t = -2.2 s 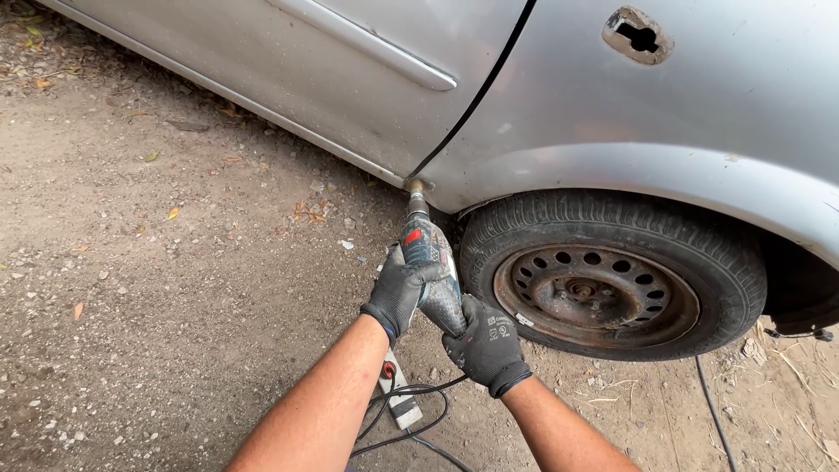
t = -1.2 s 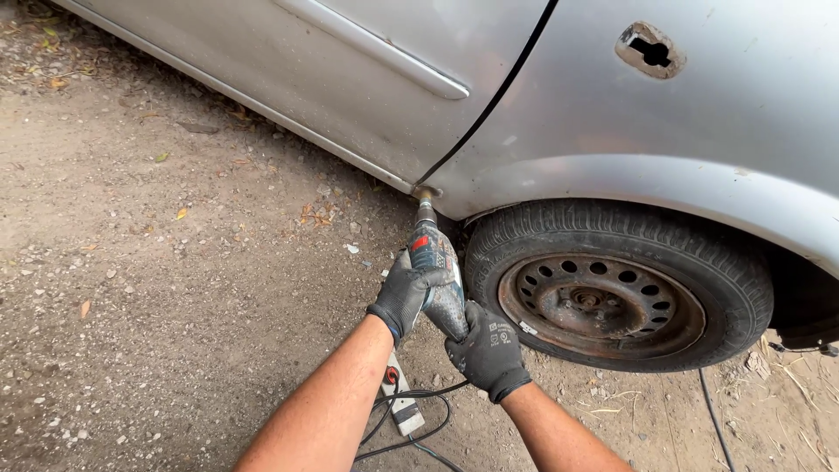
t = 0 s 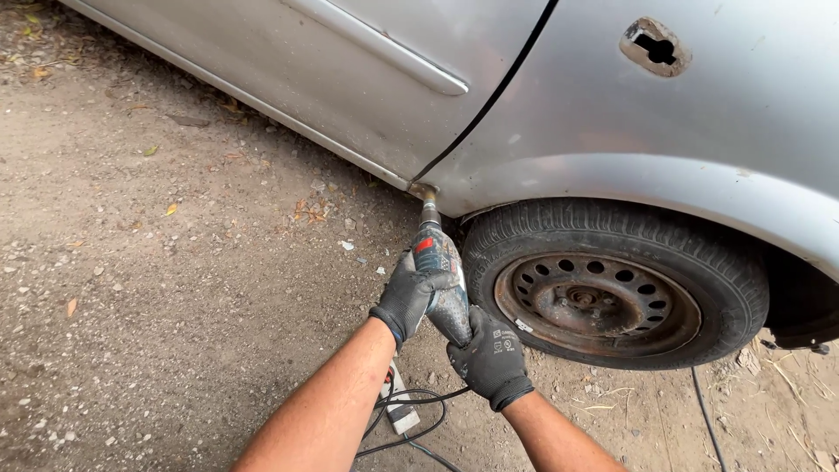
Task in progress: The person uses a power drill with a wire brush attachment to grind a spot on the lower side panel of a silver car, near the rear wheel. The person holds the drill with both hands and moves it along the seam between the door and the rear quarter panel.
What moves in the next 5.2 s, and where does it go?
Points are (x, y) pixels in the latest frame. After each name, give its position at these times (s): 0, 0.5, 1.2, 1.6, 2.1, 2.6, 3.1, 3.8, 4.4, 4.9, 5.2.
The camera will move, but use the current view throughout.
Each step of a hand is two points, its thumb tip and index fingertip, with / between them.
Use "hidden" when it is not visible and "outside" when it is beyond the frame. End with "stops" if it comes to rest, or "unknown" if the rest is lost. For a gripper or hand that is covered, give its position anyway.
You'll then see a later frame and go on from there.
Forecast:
right hand: (452, 347)/(463, 328) (445, 340)/(451, 311) (449, 342)/(456, 315) (446, 341)/(451, 309) (445, 343)/(455, 317) (449, 342)/(461, 325) (446, 342)/(457, 318) (441, 339)/(455, 313) (446, 341)/(459, 314) (447, 337)/(457, 317) (448, 341)/(461, 321)

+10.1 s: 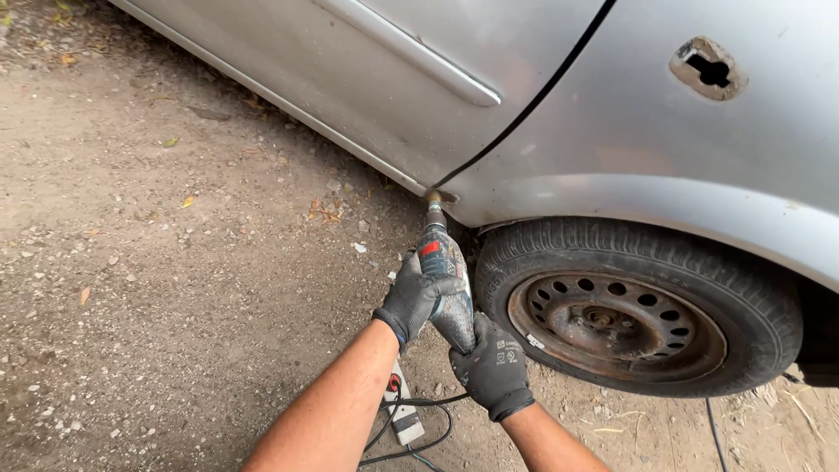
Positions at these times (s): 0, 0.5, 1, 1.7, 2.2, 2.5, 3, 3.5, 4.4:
left hand: (459, 285)/(440, 259) (454, 286)/(443, 260) (462, 285)/(442, 262) (457, 281)/(441, 260) (450, 276)/(436, 255) (459, 275)/(443, 259) (452, 273)/(435, 253) stops
right hand: (455, 352)/(469, 330) (460, 347)/(472, 333) (458, 352)/(475, 331) (456, 348)/(467, 322) (450, 339)/(460, 317) (458, 341)/(470, 325) (452, 339)/(464, 320) (454, 333)/(466, 317) (447, 335)/(457, 319)

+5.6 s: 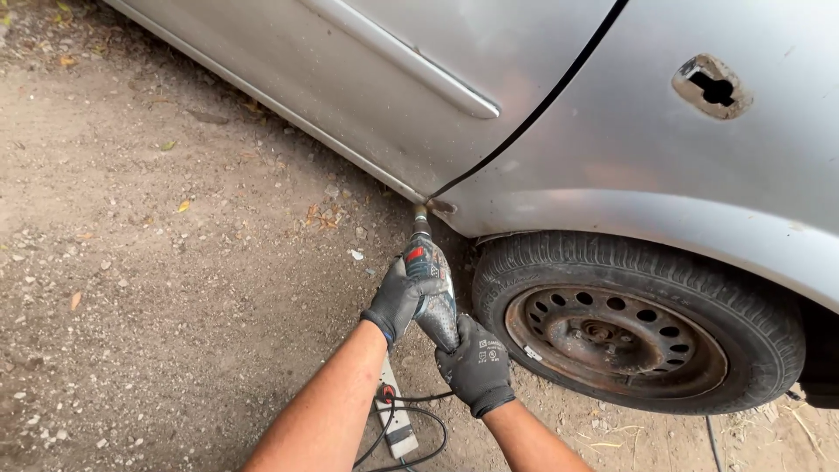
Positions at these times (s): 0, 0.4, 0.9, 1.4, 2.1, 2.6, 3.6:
corded power drill with wire brush: (429, 277) (429, 275) (428, 276) (426, 277) (427, 278) (424, 277) (421, 304)
left hand: (441, 285)/(431, 265) (440, 283)/(426, 262) (441, 285)/(429, 264) (441, 285)/(430, 265) (441, 290)/(429, 265) (439, 290)/(426, 262) (438, 303)/(419, 281)
right hand: (441, 351)/(455, 329) (440, 350)/(457, 331) (438, 351)/(453, 333) (437, 351)/(451, 333) (431, 356)/(453, 334) (433, 353)/(448, 333) (423, 375)/(442, 348)

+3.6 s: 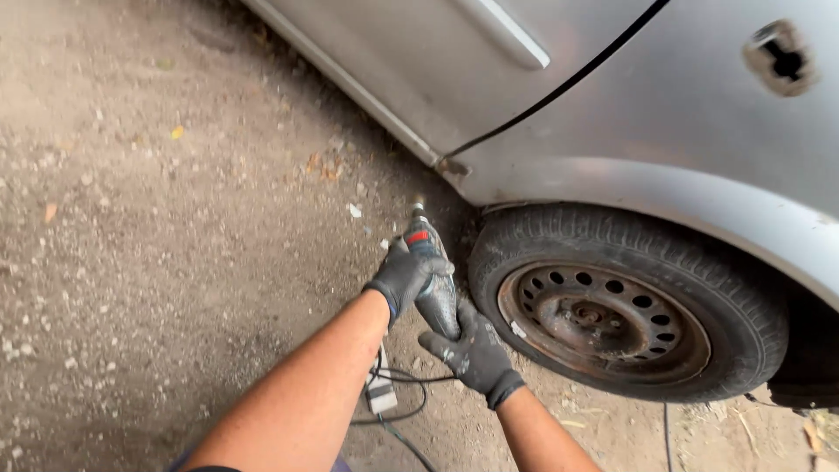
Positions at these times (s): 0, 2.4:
right hand: (422, 335)/(442, 312) (435, 271)/(429, 267)

